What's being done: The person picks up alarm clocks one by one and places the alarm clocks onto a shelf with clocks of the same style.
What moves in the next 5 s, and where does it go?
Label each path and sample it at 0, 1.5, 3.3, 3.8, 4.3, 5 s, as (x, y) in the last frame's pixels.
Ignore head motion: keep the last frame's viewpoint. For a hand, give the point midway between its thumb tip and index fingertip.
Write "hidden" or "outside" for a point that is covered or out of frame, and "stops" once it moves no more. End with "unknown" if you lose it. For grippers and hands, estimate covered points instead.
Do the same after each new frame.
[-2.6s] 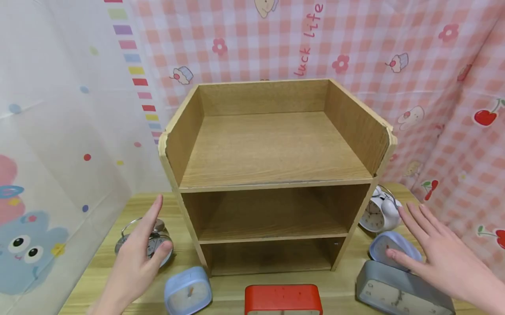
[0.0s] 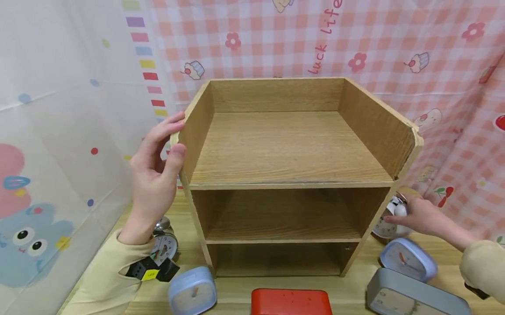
white twin-bell alarm clock: (392, 220) (424, 198) hidden hidden (363, 198) (296, 150)
right hand: (378, 201) (418, 185) unknown

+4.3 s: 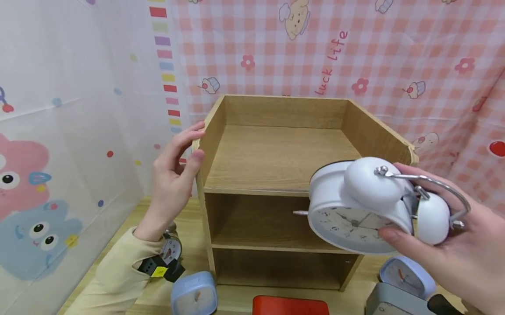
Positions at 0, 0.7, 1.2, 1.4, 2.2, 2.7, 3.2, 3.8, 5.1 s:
white twin-bell alarm clock: (364, 207) (306, 158) (274, 144) (267, 141) (249, 137) (247, 137) (244, 136) stops
left hand: (205, 142) (206, 141) (206, 142) (207, 142) (206, 141) (207, 141) (206, 143) (207, 144) (190, 159)
right hand: (391, 205) (312, 143) (278, 124) (271, 123) (251, 119) (248, 120) (245, 119) (245, 118) (337, 118)

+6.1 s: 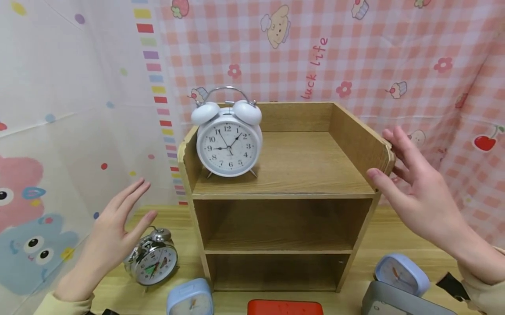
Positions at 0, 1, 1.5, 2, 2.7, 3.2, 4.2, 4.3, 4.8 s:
left hand: (159, 195) (138, 211) (141, 223) (149, 231) (153, 239) stops
right hand: (373, 151) (364, 169) (364, 174) stops

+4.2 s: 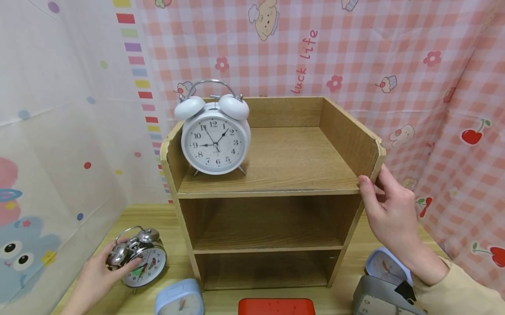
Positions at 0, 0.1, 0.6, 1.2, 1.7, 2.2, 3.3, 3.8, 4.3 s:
silver twin-bell alarm clock: (140, 260) (141, 259) (140, 260) (133, 257) (127, 256) (137, 259) (152, 266) (189, 262) (229, 256)
left hand: (140, 243) (139, 243) (139, 243) (131, 244) (122, 247) (129, 253) (151, 265) (188, 259) (226, 253)

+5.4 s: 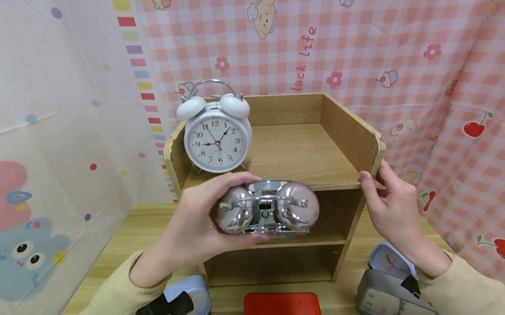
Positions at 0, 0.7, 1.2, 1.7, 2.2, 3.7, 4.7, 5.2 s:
silver twin-bell alarm clock: (268, 208) (302, 162) (315, 147) (322, 143) (328, 137) (326, 130) stops
left hand: (260, 207) (292, 157) (312, 134) (320, 129) (325, 119) (319, 109) (318, 108) (316, 93)

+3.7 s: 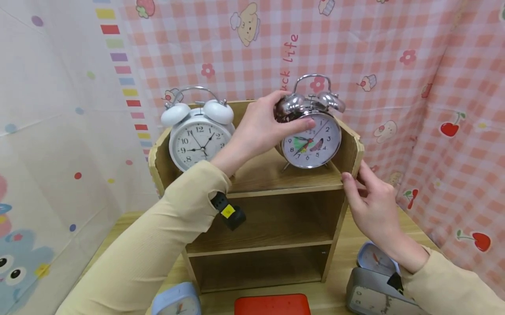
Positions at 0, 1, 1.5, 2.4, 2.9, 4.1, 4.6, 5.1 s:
left hand: (302, 112) (301, 112) (298, 98) (300, 116) (284, 144) (219, 196) (186, 214) (161, 222)

